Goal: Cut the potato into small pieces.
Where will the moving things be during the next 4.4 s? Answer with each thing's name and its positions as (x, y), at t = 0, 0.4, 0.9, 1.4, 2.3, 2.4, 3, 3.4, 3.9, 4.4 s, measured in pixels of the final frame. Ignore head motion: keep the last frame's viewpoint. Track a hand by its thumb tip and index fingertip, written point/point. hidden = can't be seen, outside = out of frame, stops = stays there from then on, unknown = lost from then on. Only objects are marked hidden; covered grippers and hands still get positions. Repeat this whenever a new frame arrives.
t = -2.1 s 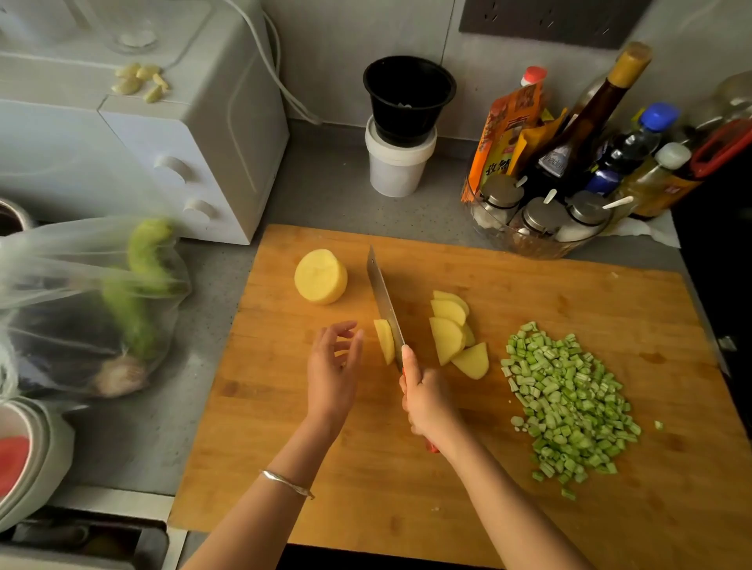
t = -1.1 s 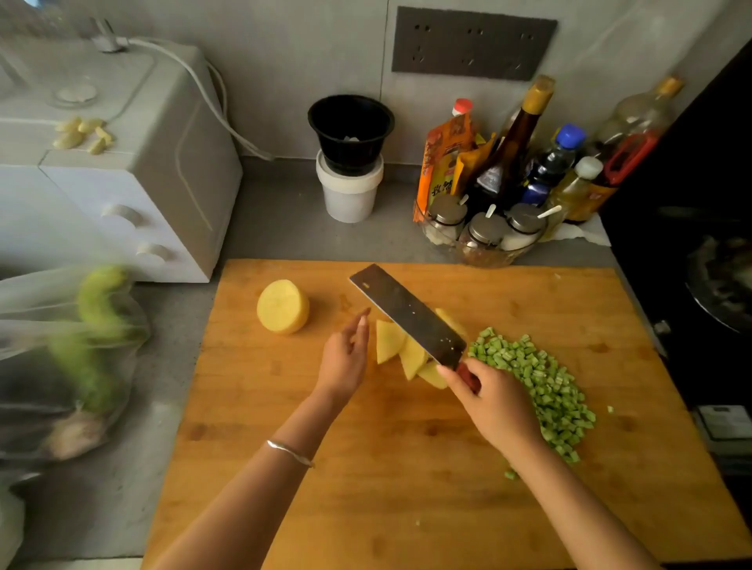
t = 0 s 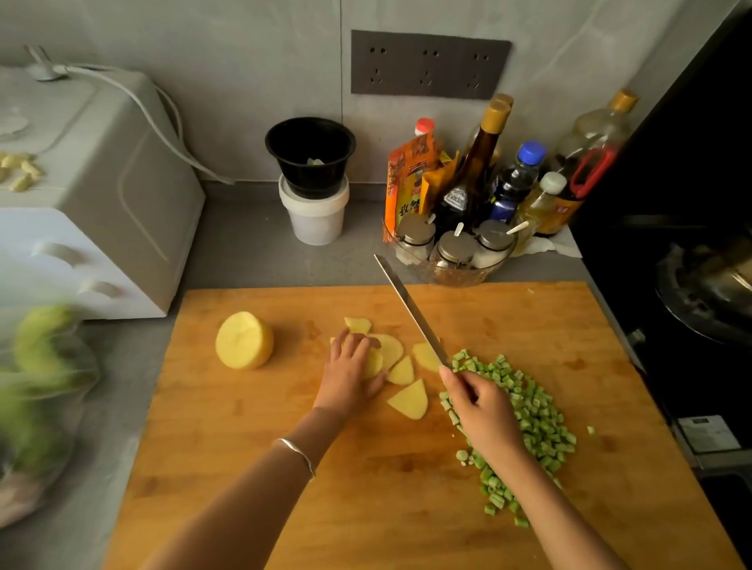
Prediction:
cleaver with red handle: (421, 323) (391, 336) (366, 392) (363, 393) (362, 387) (365, 387) (365, 399) (361, 397) (360, 390) (381, 390)
stack of potato slices: (369, 358) (330, 367) (330, 414) (338, 397) (341, 395) (343, 396) (346, 402) (340, 402) (342, 399) (340, 396)
left hand: (389, 369)/(376, 341) (335, 378)/(319, 343) (338, 429)/(322, 379) (334, 389)/(329, 385) (345, 413)/(341, 368) (348, 413)/(335, 370) (344, 416)/(332, 371) (342, 415)/(333, 371) (347, 411)/(334, 377) (348, 407)/(340, 372)
right hand: (443, 371)/(457, 406) (417, 392)/(425, 428) (386, 428)/(393, 471) (383, 429)/(392, 472) (381, 416)/(392, 462) (386, 417)/(397, 463) (384, 429)/(397, 474) (381, 428)/(394, 474) (379, 421)/(396, 465) (402, 422)/(412, 465)

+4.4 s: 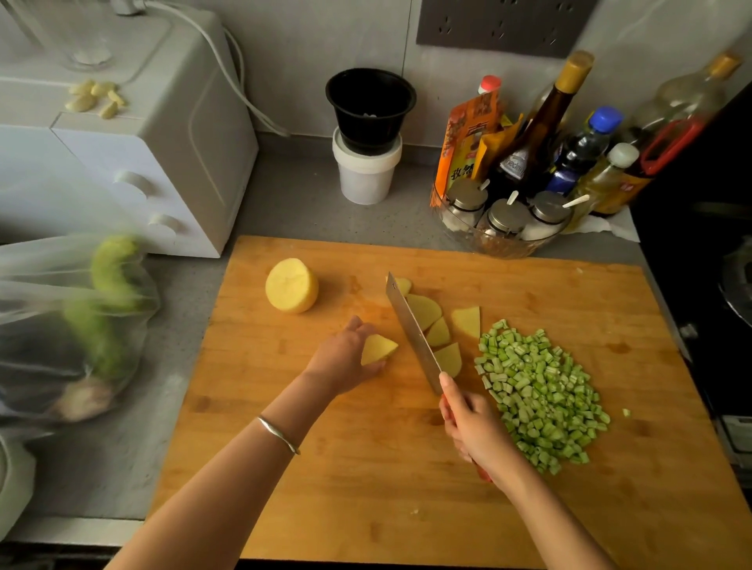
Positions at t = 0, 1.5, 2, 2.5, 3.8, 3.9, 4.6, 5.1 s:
cleaver with red handle: (421, 344) (499, 307) (437, 331) (412, 352) (382, 364) (385, 358) (386, 360) (415, 342)
stack of potato slices: (377, 348) (373, 341) (373, 341) (343, 346) (366, 357) (366, 358) (368, 358) (374, 354)
left hand: (385, 359)/(379, 326) (421, 321)/(444, 290) (357, 303)/(331, 280) (354, 347)/(338, 325) (376, 386)/(373, 331) (377, 383)/(372, 328) (373, 382)/(373, 328) (393, 363)/(362, 326)
right hand: (439, 376)/(445, 417) (516, 341)/(510, 383) (461, 360)/(462, 406) (432, 381)/(439, 425) (387, 397)/(382, 446) (392, 396)/(388, 446) (394, 393)/(392, 441) (429, 378)/(429, 422)

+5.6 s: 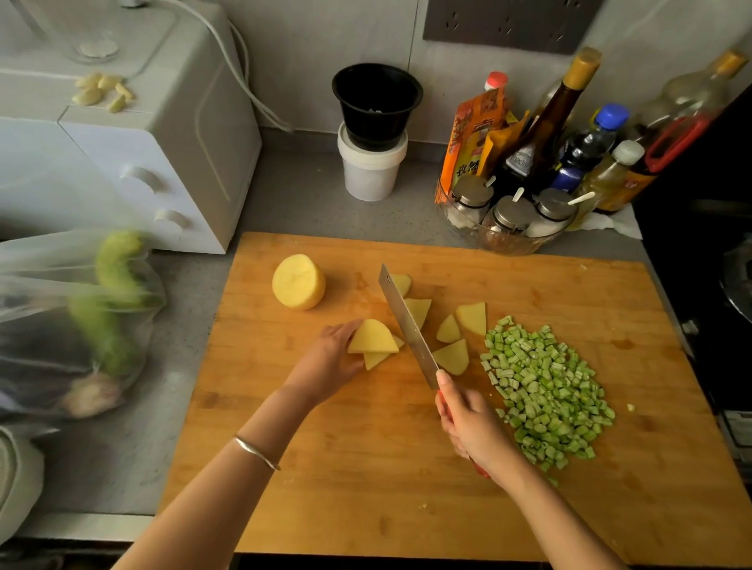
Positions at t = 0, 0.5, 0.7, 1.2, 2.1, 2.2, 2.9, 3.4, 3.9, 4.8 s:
cleaver with red handle: (416, 338) (410, 331) (409, 336) (407, 337) (416, 332) (415, 336) (402, 349) (413, 350) (402, 355) (402, 343)
stack of potato slices: (374, 340) (384, 342) (378, 334) (378, 338) (379, 342) (374, 350) (388, 359) stops
left hand: (364, 359)/(362, 313) (378, 353)/(357, 311) (368, 344)/(354, 302) (381, 352)/(363, 304) (402, 353)/(363, 317) (392, 381)/(366, 322) (391, 376)/(370, 342) (378, 349)/(370, 350) stops
right hand: (436, 373)/(442, 414) (435, 359)/(451, 399) (435, 363)/(449, 402) (429, 359)/(441, 399) (436, 358)/(439, 401) (435, 364)/(436, 407) (418, 379)/(424, 427) (431, 380)/(431, 427) (421, 392)/(424, 439) (421, 377)/(427, 427)

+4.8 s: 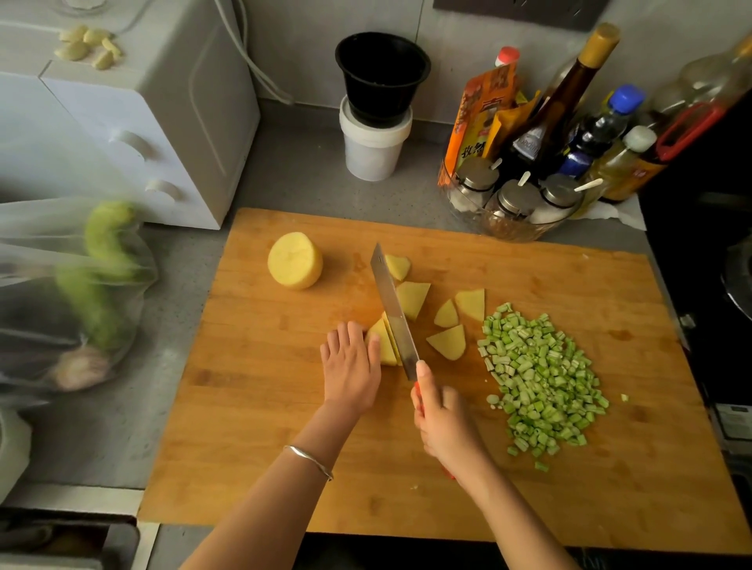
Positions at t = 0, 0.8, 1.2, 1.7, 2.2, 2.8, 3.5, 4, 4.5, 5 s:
cleaver with red handle: (399, 326) (386, 332) (382, 327) (387, 321) (378, 328) (374, 333) (444, 310) (433, 319) (407, 337) (397, 334)
stack of potato slices: (384, 341) (380, 344) (383, 340) (377, 344) (382, 341) (383, 342) (384, 347) (381, 346) (366, 346) (366, 346)
left hand: (374, 334)/(365, 337) (366, 338)/(362, 346) (368, 338)/(364, 346) (357, 341)/(356, 350) (362, 344)/(361, 349) (362, 345)/(360, 351) (373, 364)/(411, 319) (386, 362)/(386, 322) (373, 372)/(360, 327) (371, 367)/(362, 326)
right hand: (418, 361)/(422, 411) (400, 369)/(403, 422) (393, 361)/(396, 410) (402, 356)/(407, 406) (394, 362)/(399, 414) (388, 365)/(392, 414) (464, 341)/(454, 387) (453, 353)/(444, 400) (423, 366)/(424, 414) (414, 362)/(418, 408)

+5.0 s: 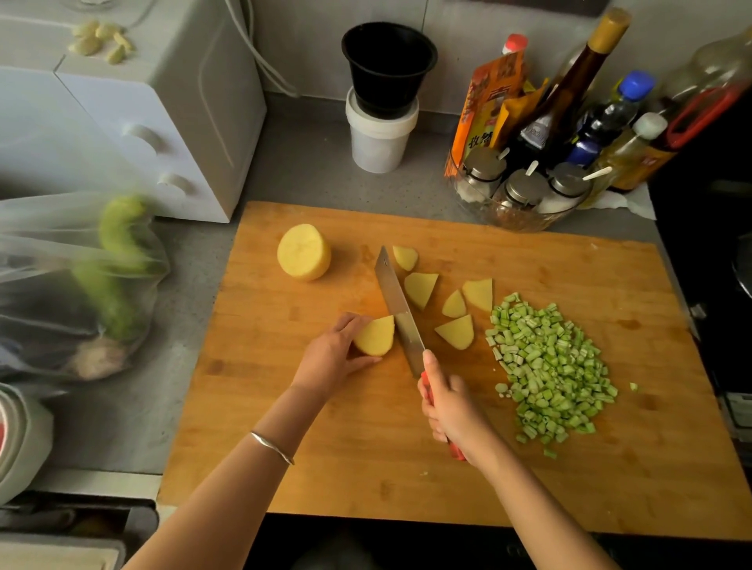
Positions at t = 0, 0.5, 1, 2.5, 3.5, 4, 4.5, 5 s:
cleaver with red handle: (405, 323) (416, 319) (400, 314) (379, 320) (379, 319) (367, 321) (383, 311) (359, 313)
left hand: (380, 356)/(371, 316) (399, 347)/(381, 314) (360, 319)/(356, 331) (357, 322)/(353, 332) (350, 329)/(344, 332) (350, 330)/(345, 336) (347, 327)/(345, 326) (331, 331)/(330, 329)
right hand: (423, 350)/(427, 395) (435, 346)/(437, 391) (417, 350)/(418, 395) (392, 356)/(395, 405) (397, 351)/(403, 402) (379, 353)/(384, 405) (398, 343)/(402, 391) (375, 347)/(382, 396)

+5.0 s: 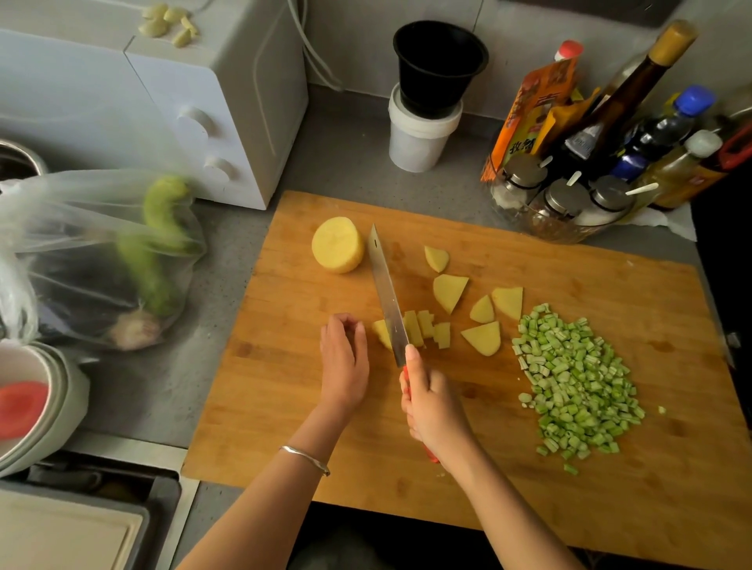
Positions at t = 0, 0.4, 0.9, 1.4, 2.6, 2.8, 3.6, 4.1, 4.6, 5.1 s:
cleaver with red handle: (392, 309) (389, 309) (393, 321) (437, 294) (499, 309) (505, 307) (553, 263) (552, 257) (519, 265) (474, 287)
stack of potato slices: (410, 329) (410, 329) (412, 329) (409, 332) (428, 329) (449, 343) stops
loose potato slices: (482, 309) (482, 309) (482, 309) (482, 309) (482, 309) (482, 309) (477, 293) (469, 285) (432, 284) (377, 325)
left hand: (360, 325)/(359, 323) (348, 323)/(348, 321) (386, 332)/(374, 318) (376, 321)/(361, 289) (450, 364)/(438, 301) (468, 361)/(460, 326) (491, 310)/(496, 273) (490, 298)/(491, 276) (447, 296)/(443, 272) (399, 337)/(383, 314)
right hand: (406, 345)/(409, 394) (402, 346)/(403, 397) (404, 350)/(404, 398) (459, 339)/(458, 380) (515, 360)/(516, 394) (523, 361)/(524, 397) (568, 334)/(555, 369) (562, 317)/(553, 352) (531, 318)/(525, 352) (496, 343)/(488, 375)

